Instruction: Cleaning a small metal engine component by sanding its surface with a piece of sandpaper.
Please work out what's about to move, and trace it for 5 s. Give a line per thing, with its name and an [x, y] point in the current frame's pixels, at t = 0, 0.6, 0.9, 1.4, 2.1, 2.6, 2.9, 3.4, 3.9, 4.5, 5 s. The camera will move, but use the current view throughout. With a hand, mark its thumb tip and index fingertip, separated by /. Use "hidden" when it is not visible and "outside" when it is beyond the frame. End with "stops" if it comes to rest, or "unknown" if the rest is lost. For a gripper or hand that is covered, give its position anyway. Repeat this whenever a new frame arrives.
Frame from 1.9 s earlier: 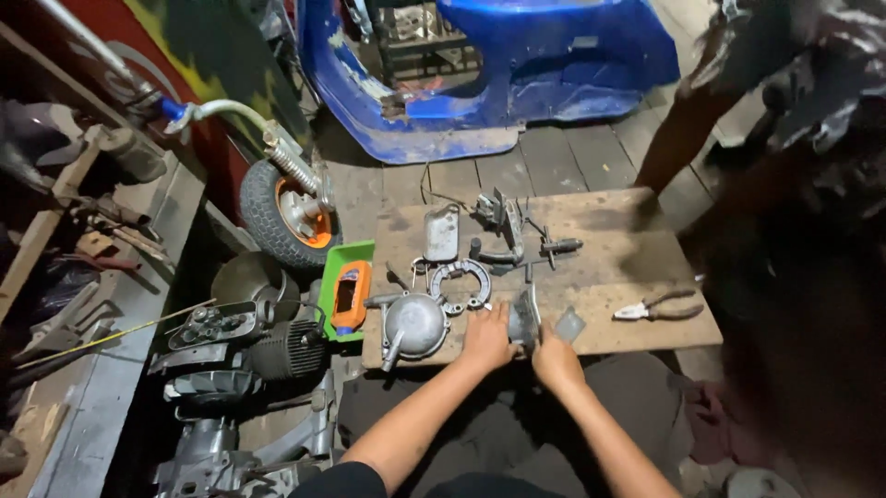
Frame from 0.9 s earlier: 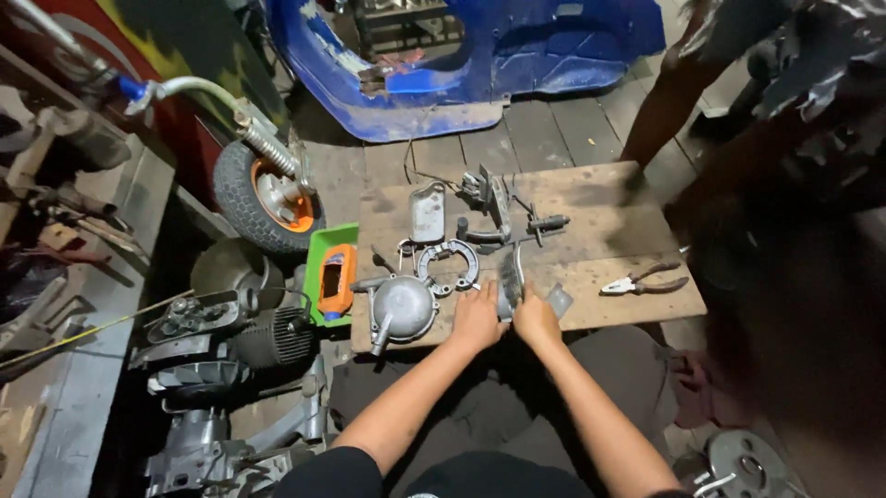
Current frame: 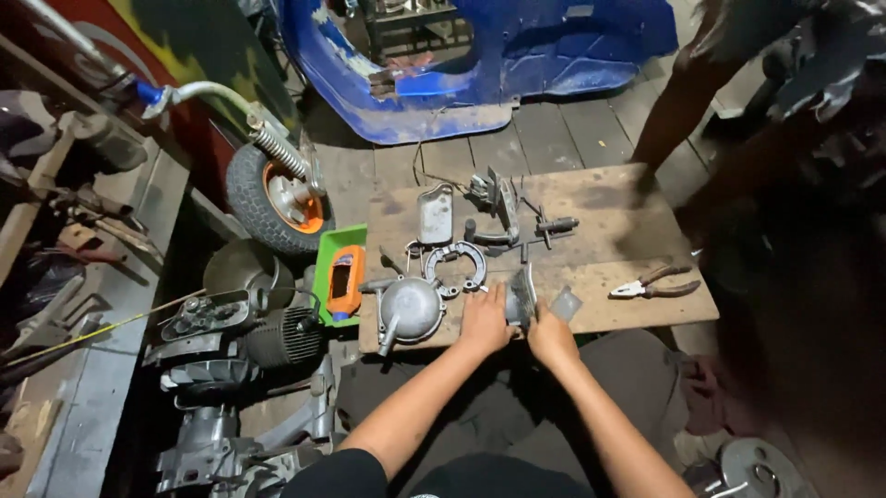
left hand: [514, 330]/[501, 285] [517, 330]/[501, 284] [516, 331]/[503, 286] [516, 330]/[501, 284] [516, 330]/[501, 284] [516, 331]/[500, 284] [512, 327]/[494, 284] [508, 326]/[490, 284] [506, 325]/[490, 289] [512, 329]/[488, 287] [503, 336]/[481, 288]
right hand: [531, 319]/[538, 301] [524, 309]/[534, 291] [533, 313]/[539, 301] [528, 301]/[534, 289] [529, 304]/[538, 288] [534, 301]/[540, 288] [530, 307]/[536, 295] [515, 304]/[521, 288] [518, 304]/[525, 288] [519, 306]/[524, 288] [529, 306]/[539, 292]

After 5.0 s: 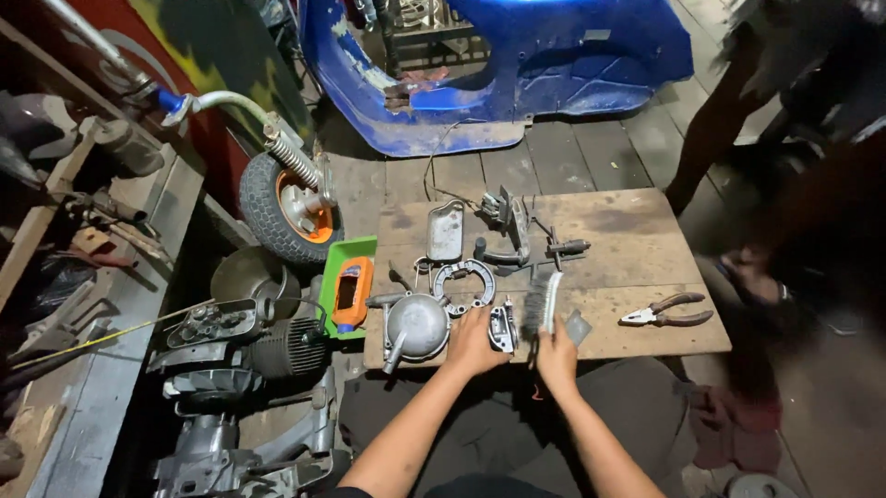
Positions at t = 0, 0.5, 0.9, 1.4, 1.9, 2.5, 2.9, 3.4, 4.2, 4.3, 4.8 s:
right hand: [538, 329]/[549, 315] [528, 341]/[535, 322] [526, 342]/[534, 325] [529, 344]/[535, 326] [523, 343]/[530, 324] [521, 339]/[527, 320] stops

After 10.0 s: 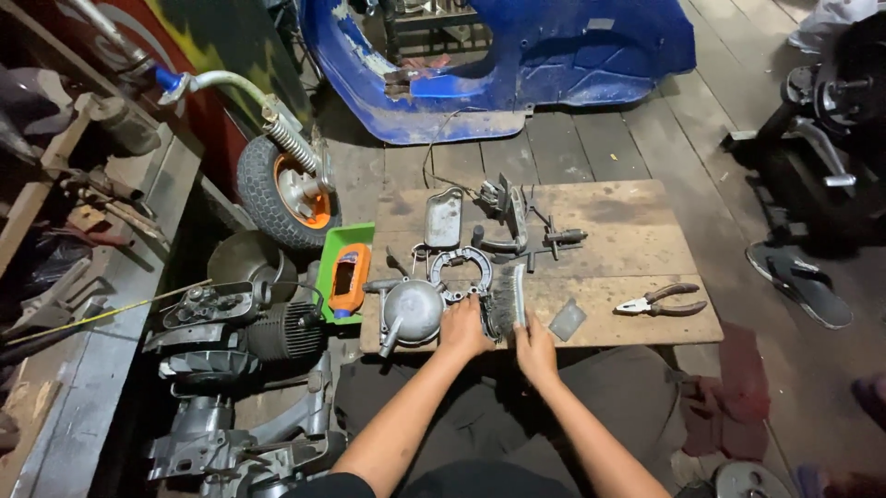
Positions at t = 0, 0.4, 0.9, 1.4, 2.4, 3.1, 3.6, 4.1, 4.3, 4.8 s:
right hand: [513, 323]/[520, 307] [517, 327]/[524, 311] [516, 323]/[524, 311] [519, 328]/[526, 312] [520, 339]/[529, 326] [518, 326]/[527, 312] [515, 327]/[526, 313] [518, 339]/[528, 324] [515, 326]/[525, 312] [516, 321]/[526, 307]

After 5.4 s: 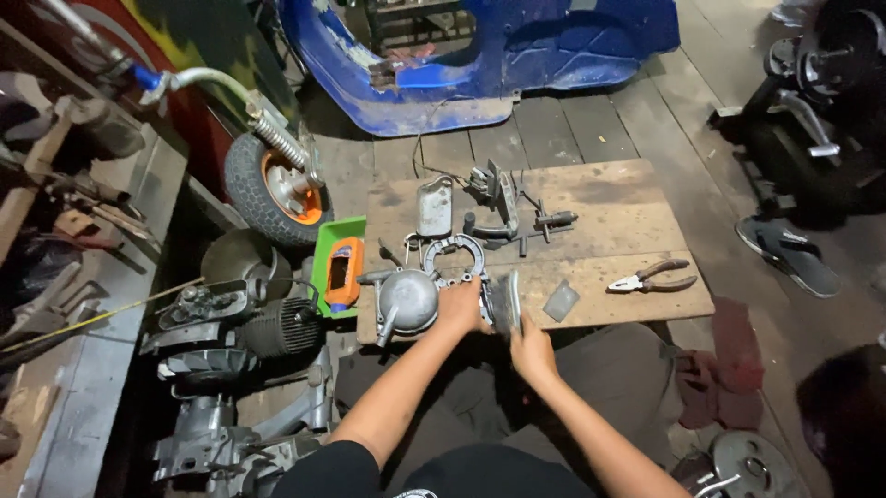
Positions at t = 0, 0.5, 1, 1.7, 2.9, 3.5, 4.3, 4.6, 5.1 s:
right hand: [513, 330]/[521, 314] [514, 333]/[525, 321] [515, 316]/[521, 305] [516, 330]/[524, 315] [516, 339]/[524, 325] [511, 307]/[518, 293] [513, 312]/[519, 298] [516, 335]/[523, 320] [516, 323]/[525, 311]

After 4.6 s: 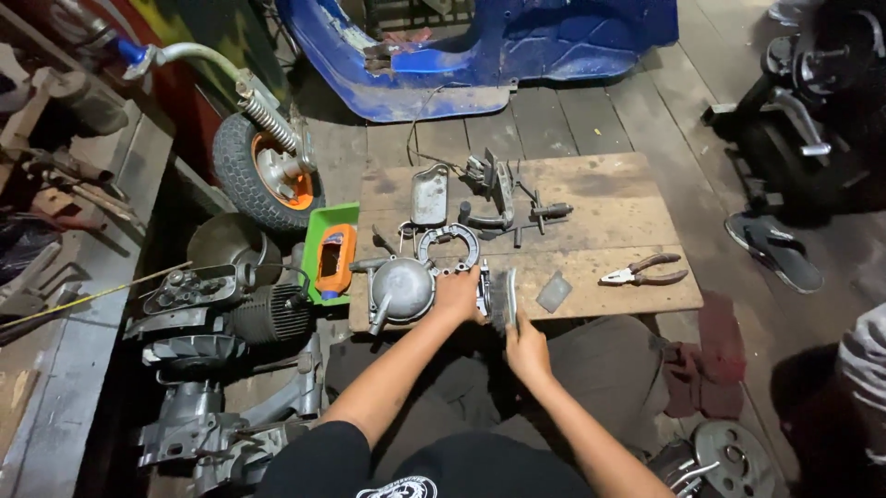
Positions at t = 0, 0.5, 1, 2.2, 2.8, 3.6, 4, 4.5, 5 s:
right hand: [510, 326]/[516, 311] [510, 314]/[519, 302] [505, 298]/[513, 284] [508, 303]/[516, 289] [507, 303]/[515, 290] [504, 299]/[513, 284] [506, 304]/[514, 292] [504, 294]/[511, 282] [508, 303]/[516, 287]

